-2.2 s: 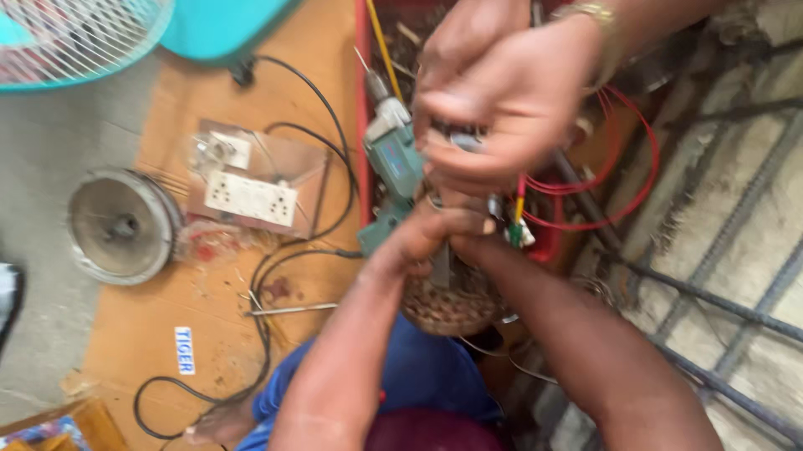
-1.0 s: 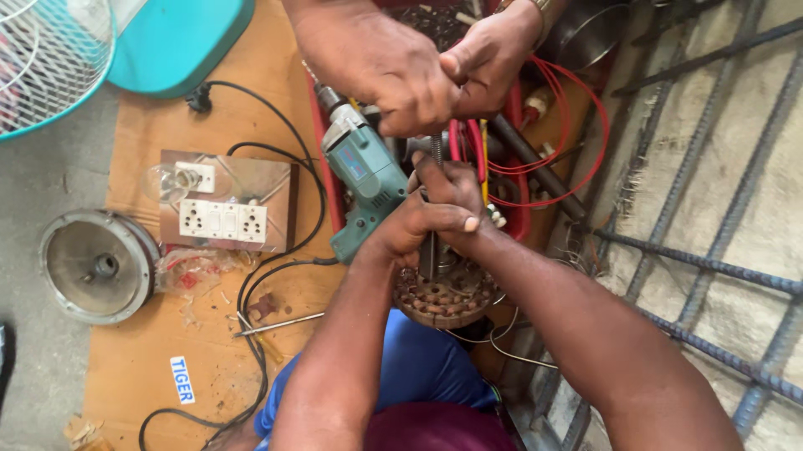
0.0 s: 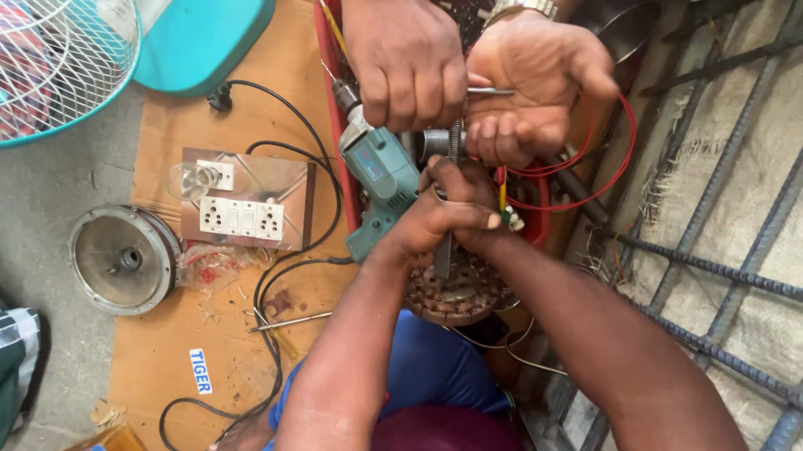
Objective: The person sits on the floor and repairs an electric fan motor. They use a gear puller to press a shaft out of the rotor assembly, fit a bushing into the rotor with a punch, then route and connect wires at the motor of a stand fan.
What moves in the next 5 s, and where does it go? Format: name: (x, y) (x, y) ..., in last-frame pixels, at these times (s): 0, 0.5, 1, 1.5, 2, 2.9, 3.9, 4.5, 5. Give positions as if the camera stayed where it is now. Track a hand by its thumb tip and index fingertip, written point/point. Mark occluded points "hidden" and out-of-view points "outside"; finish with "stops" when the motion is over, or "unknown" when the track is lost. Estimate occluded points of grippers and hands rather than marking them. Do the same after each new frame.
metal gear puller: (449, 188) (434, 185) (430, 192) (433, 182) (444, 173) (442, 178) (434, 180) (443, 176) (449, 186)
round copper-wound motor rotor: (454, 288) (444, 288) (458, 284) (459, 277) (456, 267) (446, 274) (453, 277) (454, 277) (456, 288)
left hand: (487, 220)/(479, 187) (466, 223)/(477, 196) (468, 210)/(473, 188) (472, 199)/(461, 169) (478, 193)/(464, 167) (478, 210)/(474, 170) (472, 204)/(466, 177) (477, 205)/(475, 175) (481, 217)/(480, 198)
right hand: (431, 181)/(429, 184) (421, 163)/(420, 185) (413, 167)/(416, 184) (411, 173)/(416, 191) (425, 162)/(425, 183) (424, 163)/(423, 170) (415, 170)/(417, 183) (424, 163)/(421, 178) (443, 166)/(434, 184)

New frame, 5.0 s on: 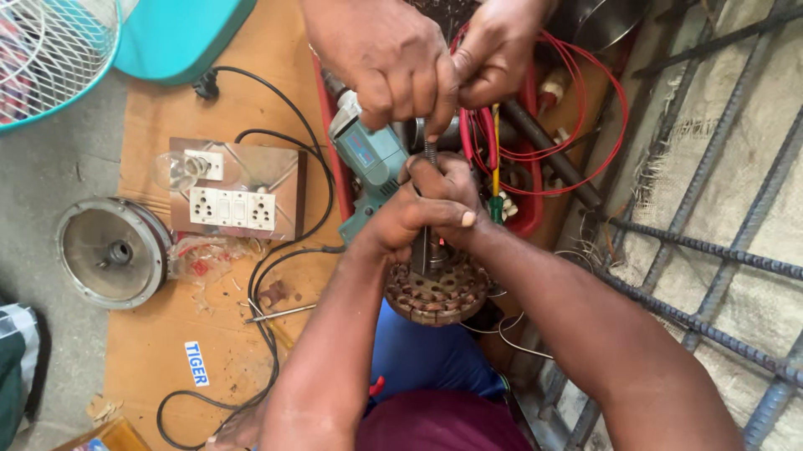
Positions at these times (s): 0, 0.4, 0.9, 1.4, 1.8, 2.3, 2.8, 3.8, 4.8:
left hand: (460, 216)/(460, 196) (468, 226)/(466, 191) (461, 210)/(450, 177) (461, 221)/(458, 189) (462, 216)/(454, 193) (466, 215)/(457, 181) (464, 220)/(461, 186) (457, 219)/(446, 185) (454, 208)/(450, 179)
right hand: (420, 166)/(413, 183) (414, 174)/(407, 190) (404, 166)/(402, 184) (414, 172)/(412, 186) (418, 171)/(413, 188) (411, 171)/(406, 183) (415, 170)/(410, 183) (402, 186)/(402, 198) (402, 168)/(400, 180)

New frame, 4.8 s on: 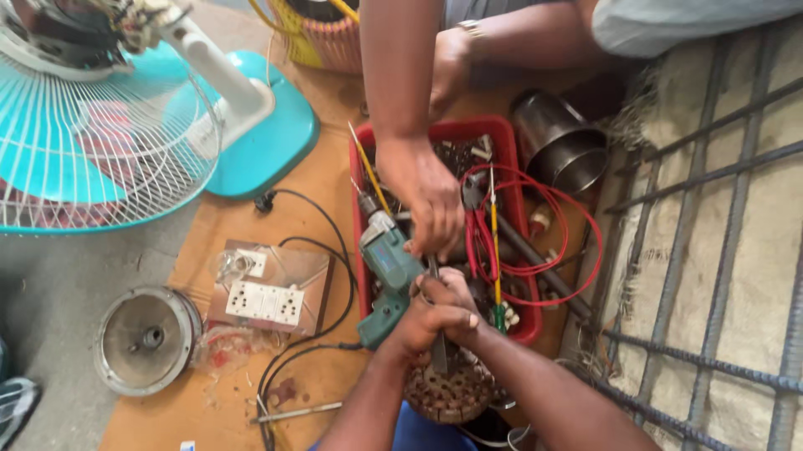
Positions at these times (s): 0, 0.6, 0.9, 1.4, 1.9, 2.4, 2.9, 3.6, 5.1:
metal gear puller: (437, 298) (423, 297) (339, 305) (168, 418) (165, 447) outside (193, 449) outside outside
round copper-wound motor rotor: (448, 386) (442, 386) (370, 400) outside outside outside (223, 435) (229, 438) (229, 438)
left hand: (464, 320)/(460, 293) (459, 324)/(452, 302) (374, 337)/(364, 310) (188, 445)/(182, 409) outside/(176, 417) outside/(126, 428) outside/(252, 413) outside/(199, 418) (218, 432)/(228, 419)
right hand: (418, 281)/(416, 291) (406, 287)/(406, 295) (324, 293)/(326, 300) (160, 418)/(169, 420) outside outside/(131, 404) outside outside outside

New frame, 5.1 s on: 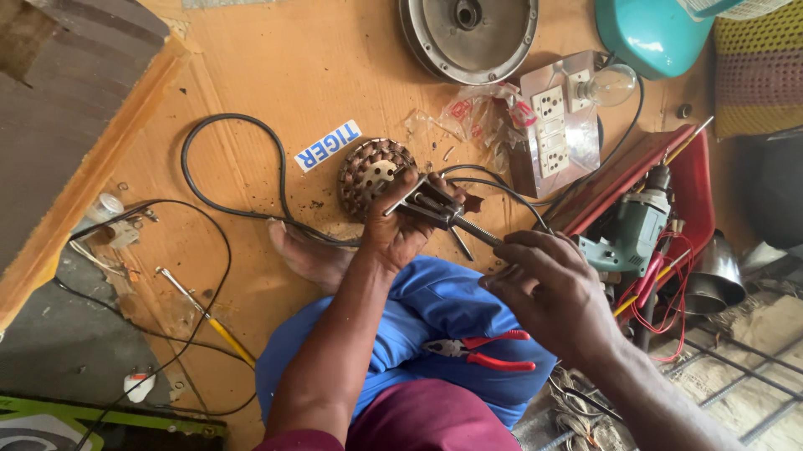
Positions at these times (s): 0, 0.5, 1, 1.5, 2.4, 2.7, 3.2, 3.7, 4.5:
metal gear puller: (442, 212) (442, 218) (436, 243) (314, 330) (343, 346) (349, 346) (340, 322) (348, 321) (364, 338)
left hand: (409, 175)/(421, 175) (391, 167)/(430, 177) (401, 203)/(440, 197) (228, 306)/(261, 293) (277, 332)/(298, 316) (286, 324)/(307, 309) (285, 321)/(304, 307) (293, 313)/(311, 296) (300, 304)/(313, 294)
right hand: (488, 281)/(506, 250) (522, 270)/(531, 222) (497, 312)/(504, 267) (412, 403)/(409, 392) (446, 386)/(461, 355) (450, 415)/(461, 402) (440, 381)/(439, 360) (451, 413)/(439, 383) (490, 378)/(497, 341)

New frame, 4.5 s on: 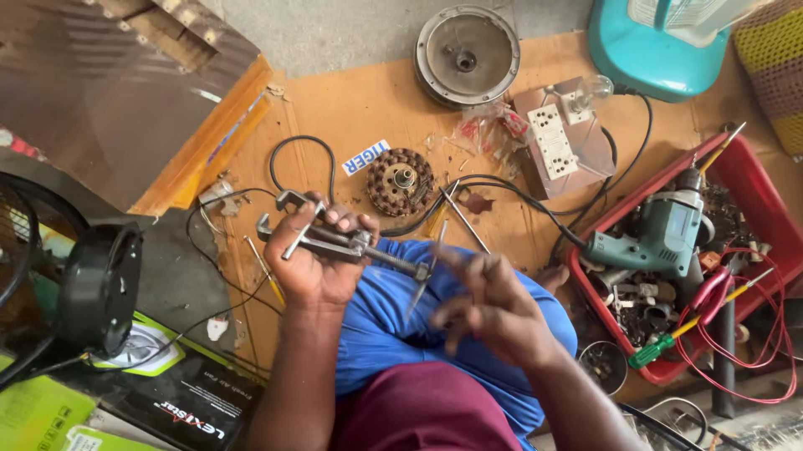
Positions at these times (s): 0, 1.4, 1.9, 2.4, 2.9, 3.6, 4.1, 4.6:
left hand: (303, 207)/(312, 200) (322, 202)/(330, 196) (322, 199)/(329, 189) (318, 208)/(326, 200) (323, 203)/(329, 193) (329, 200)/(335, 192) (343, 197)/(347, 185) (343, 205)/(348, 192)
right hand: (470, 314)/(478, 281) (467, 331)/(448, 271) (450, 368)/(438, 322) (452, 388)/(439, 324) (461, 344)/(463, 303) (463, 306)/(466, 267) (440, 353)/(438, 310) (436, 400)/(421, 346)

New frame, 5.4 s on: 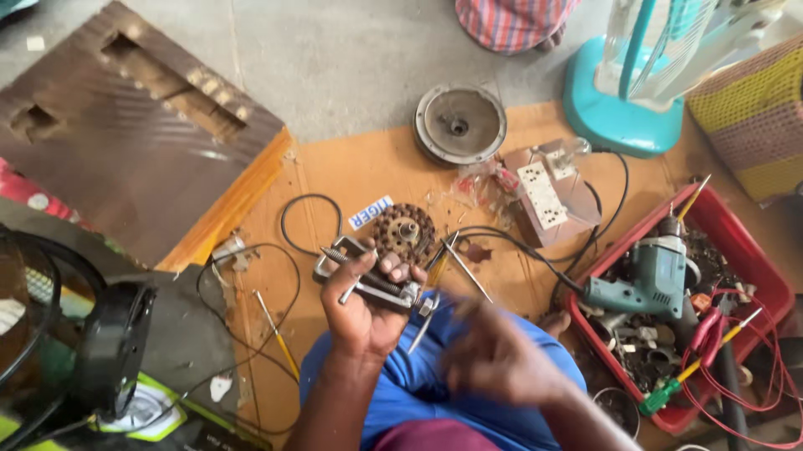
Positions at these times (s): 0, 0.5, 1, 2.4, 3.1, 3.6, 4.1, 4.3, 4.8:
metal gear puller: (374, 283) (370, 287) (366, 291) (338, 285) outside hidden hidden hidden hidden
left hand: (365, 256)/(369, 244) (364, 262)/(366, 249) (358, 265)/(363, 256) (325, 259)/(319, 253) (330, 289)/(333, 271) (341, 285)/(342, 279) (365, 263)/(362, 258) (383, 260)/(381, 254) (409, 255)/(404, 245)
right hand: (459, 380)/(453, 316) (463, 360)/(474, 310) (444, 344)/(462, 318) (411, 346)/(388, 330) outside unknown

